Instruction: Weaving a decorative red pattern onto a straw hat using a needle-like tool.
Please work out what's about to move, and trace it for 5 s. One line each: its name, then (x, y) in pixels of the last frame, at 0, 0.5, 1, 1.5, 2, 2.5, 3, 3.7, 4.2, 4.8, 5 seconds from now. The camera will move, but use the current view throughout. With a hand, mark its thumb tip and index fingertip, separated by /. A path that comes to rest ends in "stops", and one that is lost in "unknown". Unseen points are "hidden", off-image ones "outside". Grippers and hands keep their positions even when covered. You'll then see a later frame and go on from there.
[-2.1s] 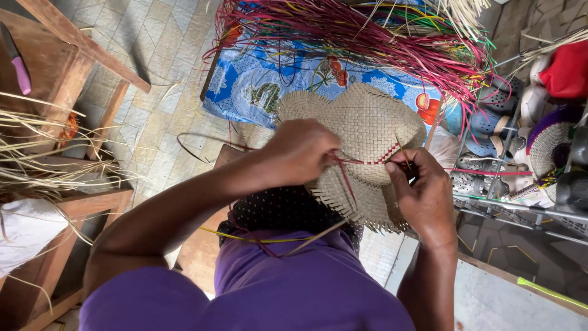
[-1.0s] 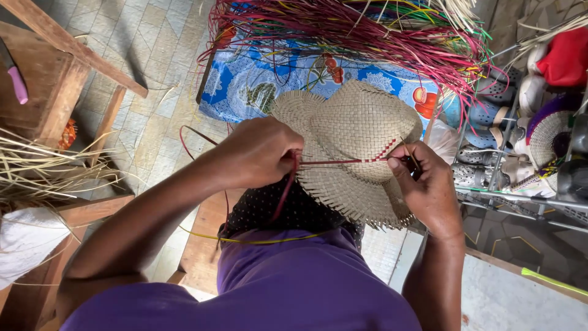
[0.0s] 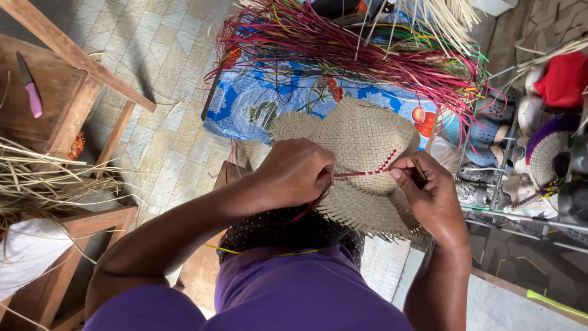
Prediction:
needle-like weaving tool: (419, 173) (418, 175) (416, 175) (407, 171) (441, 175) (495, 185) (470, 186) (384, 196) (375, 197) (371, 199) (371, 199)
red straw strip: (333, 177) (366, 174) (356, 173) (365, 172) (364, 175) (362, 177) (362, 176) (363, 176) (358, 175) stops
left hand: (327, 174)/(321, 181) (358, 170)/(351, 176) (347, 167)/(339, 177) (358, 169)/(348, 182) (355, 170)/(349, 179) (357, 174)/(347, 182) (354, 176)/(346, 183) (352, 176)/(343, 182) (352, 180)/(348, 186) stops
right hand: (392, 169)/(393, 172) (395, 170)/(396, 173) (438, 167)/(397, 172) (409, 174)/(399, 181) (443, 174)/(436, 178) (493, 194)/(483, 191) (468, 191)/(457, 188) (394, 213)/(381, 184) (391, 213)/(375, 181) (382, 212)/(372, 183) (380, 213)/(372, 183)

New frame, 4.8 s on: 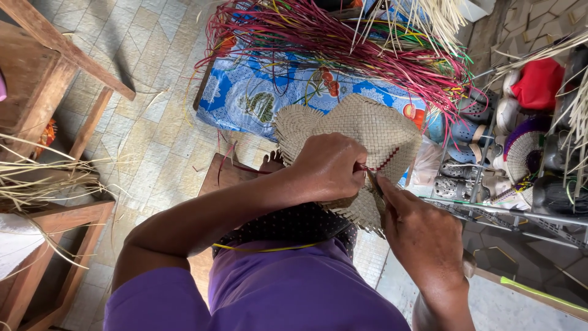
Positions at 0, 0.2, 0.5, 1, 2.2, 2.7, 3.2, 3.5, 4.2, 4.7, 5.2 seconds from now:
needle-like weaving tool: (378, 189) (377, 190) (375, 190) (494, 183) hidden (540, 207) (469, 162) (469, 188) (453, 199) (469, 188) (466, 184)
red straw strip: (362, 167) (362, 168) (367, 169) (451, 157) (380, 138) (432, 168) (414, 161) (402, 169) stops
left hand: (357, 173)/(353, 176) (357, 172)/(354, 175) (360, 173)/(356, 173) (399, 169)/(438, 154) (352, 130)/(357, 139) (413, 157)/(408, 172) (410, 158)/(384, 165) (363, 166)/(354, 166) (370, 166)/(371, 165) (369, 166)/(368, 166) (375, 167)/(359, 164)
right hand: (389, 203)/(378, 174) (386, 204)/(378, 175) (381, 201)/(379, 176) (472, 187)/(460, 158) unknown

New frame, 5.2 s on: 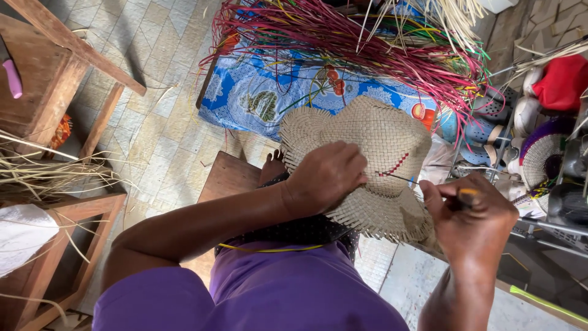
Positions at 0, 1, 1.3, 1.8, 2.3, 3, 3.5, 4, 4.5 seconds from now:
needle-like weaving tool: (469, 197) (405, 168) (399, 164) (400, 161) (398, 163) (409, 169) (406, 170) stops
red straw strip: (406, 179) (377, 174) (381, 175) (361, 173) (353, 171) (376, 176) (343, 175) (366, 170) (325, 171)
left hand: (372, 175)/(356, 171) (366, 178)/(357, 167) (359, 176)/(353, 178) (330, 178)/(329, 177) (330, 167)/(328, 176) (369, 161)/(354, 163) (309, 168)/(305, 181) (365, 172)/(351, 173) (274, 158)/(277, 162)
right hand: (424, 177)/(434, 198) (383, 173)/(393, 177) (397, 178)/(396, 172) (388, 173)/(401, 171) (389, 180)/(397, 170) (393, 183)/(400, 173) (385, 183)/(404, 172) (382, 180)/(399, 172) (385, 178)/(401, 171)

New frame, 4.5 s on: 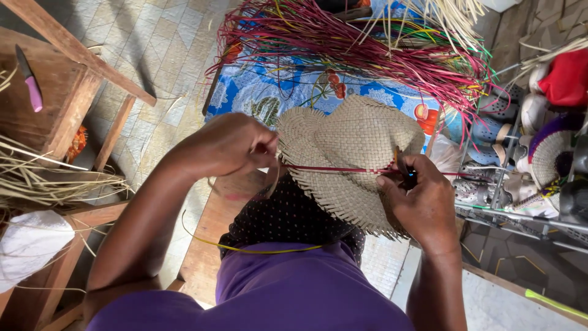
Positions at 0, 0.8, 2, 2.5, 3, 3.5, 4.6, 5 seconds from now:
needle-like weaving tool: (401, 165) (404, 164) (405, 163) (406, 168) (406, 164) (408, 169) (414, 166) (415, 167)
red straw strip: (322, 169) (338, 171) (328, 173) (360, 172) (353, 174) (350, 171) (339, 170) (364, 173)
left hand: (272, 157)/(275, 162) (312, 169)/(304, 174) (321, 151)/(312, 155) (351, 174)/(346, 176) (350, 167)/(334, 164) (334, 174)/(328, 176) (309, 167)/(307, 176) (365, 168)/(346, 175)
right hand: (383, 176)/(399, 169) (380, 176)/(398, 168) (372, 172)/(395, 176) (397, 172)/(400, 178) (378, 171)/(398, 175) (395, 172)/(395, 178) stops

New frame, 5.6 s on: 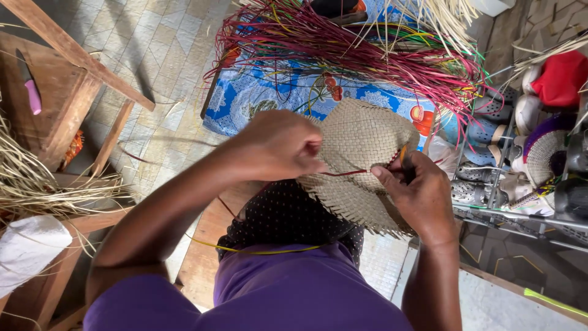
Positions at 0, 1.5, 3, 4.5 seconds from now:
needle-like weaving tool: (405, 162) (411, 166) (433, 184) (375, 195)
red straw strip: (338, 174) (361, 172) stops
left hand: (318, 161)/(305, 166) (358, 173)/(342, 178) stops
right hand: (376, 169)/(393, 169) (393, 167)/(391, 172) (434, 192)/(427, 172) (387, 209)/(376, 179)

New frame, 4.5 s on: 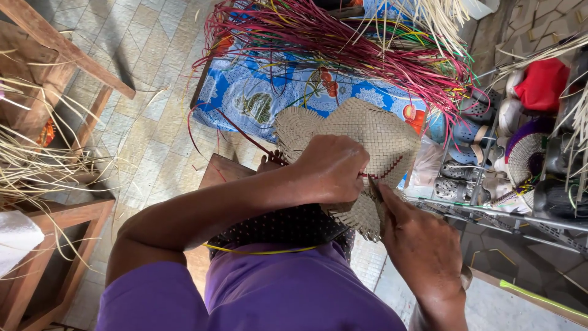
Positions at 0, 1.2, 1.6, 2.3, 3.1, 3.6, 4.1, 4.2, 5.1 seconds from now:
needle-like weaving tool: (377, 196) (377, 196) (377, 197) (474, 175) (458, 183) (452, 184) (446, 185) (445, 181) (462, 204)
red straw strip: (362, 175) (362, 175) (362, 175) (428, 172) (434, 177) (481, 251) (415, 161) (410, 162) (410, 180)
left hand: (357, 177)/(346, 178) (354, 179)/(347, 176) (357, 179)/(348, 176) (423, 173)/(407, 142) (431, 138)/(450, 137) (390, 129)/(391, 146) (420, 164)/(397, 180) (419, 168)/(391, 188) (362, 175)/(370, 172)
right hand: (388, 211)/(378, 180) (388, 212)/(377, 181) (386, 211)/(378, 180) (454, 194)/(449, 192) (460, 154)/(445, 158) (586, 190)/(580, 182) (424, 163)/(408, 151) (419, 162)/(402, 162) (429, 180)/(454, 219)

